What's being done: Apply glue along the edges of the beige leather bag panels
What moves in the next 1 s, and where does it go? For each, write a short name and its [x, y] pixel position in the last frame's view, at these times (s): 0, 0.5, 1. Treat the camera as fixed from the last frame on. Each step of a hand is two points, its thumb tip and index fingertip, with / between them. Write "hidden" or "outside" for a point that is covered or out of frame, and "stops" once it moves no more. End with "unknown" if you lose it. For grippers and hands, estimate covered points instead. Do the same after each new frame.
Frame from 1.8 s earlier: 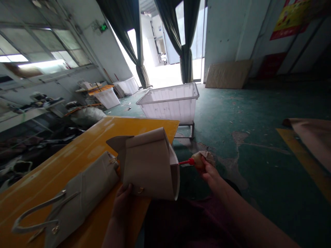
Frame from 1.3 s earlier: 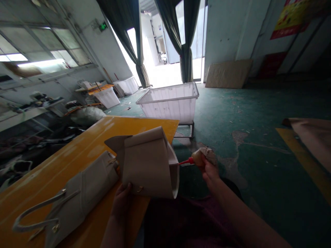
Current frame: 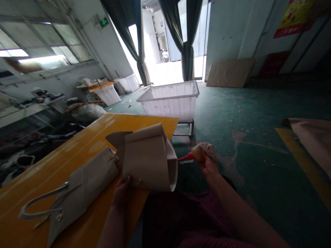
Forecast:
right hand: [201, 149]/[205, 148] [198, 156]/[204, 155] [199, 150]/[204, 150]

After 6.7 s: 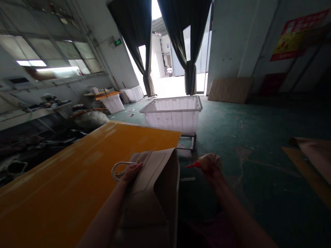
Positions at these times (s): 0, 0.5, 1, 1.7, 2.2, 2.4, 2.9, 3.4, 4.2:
glue bottle with red nozzle: [206, 163] [197, 152] [197, 151] [199, 162] [201, 172] [201, 176] [203, 189] [204, 181] [203, 213]
right hand: [209, 160]/[208, 157] [198, 150]/[202, 148] [197, 150]/[202, 148] [199, 160]/[204, 155] [201, 168]/[205, 164] [201, 173]/[206, 167] [204, 186]/[209, 179] [205, 179]/[211, 174] [204, 211]/[209, 200]

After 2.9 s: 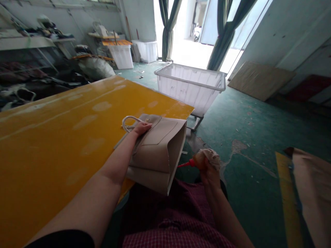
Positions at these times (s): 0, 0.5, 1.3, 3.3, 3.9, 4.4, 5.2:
glue bottle with red nozzle: [202, 160] [205, 154] [196, 175] hidden [202, 144] [199, 150] [200, 138]
beige leather bag with handle: [156, 149] [156, 149] [157, 148] [155, 128] [150, 138] [150, 137] [149, 140]
left hand: [152, 125]/[146, 130] [152, 125]/[146, 130] [152, 126]/[146, 130] [136, 134]/[127, 134] [132, 144]/[128, 146] [133, 144]/[126, 149] [131, 147]/[126, 152]
right hand: [204, 157]/[209, 154] [208, 152]/[213, 150] [199, 174]/[203, 168] unknown

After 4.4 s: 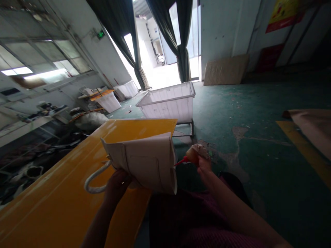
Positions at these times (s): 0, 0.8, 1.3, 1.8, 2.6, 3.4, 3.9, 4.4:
glue bottle with red nozzle: [193, 154] [190, 143] [193, 156] stops
left hand: [131, 175]/[126, 183] [129, 178]/[127, 185] [132, 179]/[128, 189] [130, 183]/[128, 191] stops
right hand: [194, 151]/[199, 153] [190, 141]/[195, 141] [193, 153]/[197, 153] [194, 156]/[197, 157] [195, 156]/[200, 157] [195, 156]/[199, 157] [196, 158]/[201, 159] unknown

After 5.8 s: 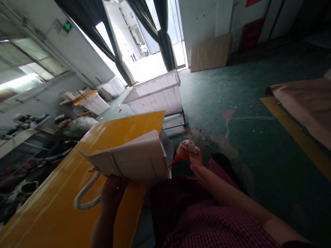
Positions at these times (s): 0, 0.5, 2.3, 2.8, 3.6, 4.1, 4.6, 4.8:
glue bottle with red nozzle: [184, 151] [181, 144] [164, 193] [185, 149] [171, 135] [173, 138] [175, 145] [177, 148]
beige leather bag with handle: [134, 160] [134, 159] hidden [130, 174] [130, 177] [131, 178] stops
right hand: [186, 149]/[191, 149] [182, 142]/[188, 143] [167, 186]/[164, 180] [187, 147]/[189, 145] [171, 132]/[175, 131] [172, 135]/[177, 134] [174, 142]/[180, 140] [176, 146]/[181, 144]

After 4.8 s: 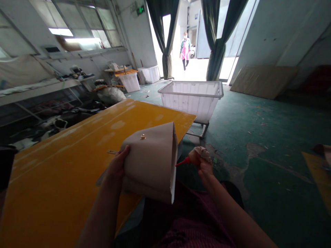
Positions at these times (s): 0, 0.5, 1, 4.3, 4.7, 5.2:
glue bottle with red nozzle: [196, 156] [195, 168] [196, 181] hidden [210, 157] [210, 158]
beige leather bag with handle: [148, 163] [147, 161] [148, 159] [163, 147] stops
left hand: [131, 147]/[133, 148] [133, 148]/[132, 150] [131, 150]/[131, 151] [148, 148]/[148, 149] stops
right hand: [197, 154]/[202, 155] [196, 165]/[201, 165] [197, 177]/[202, 177] unknown

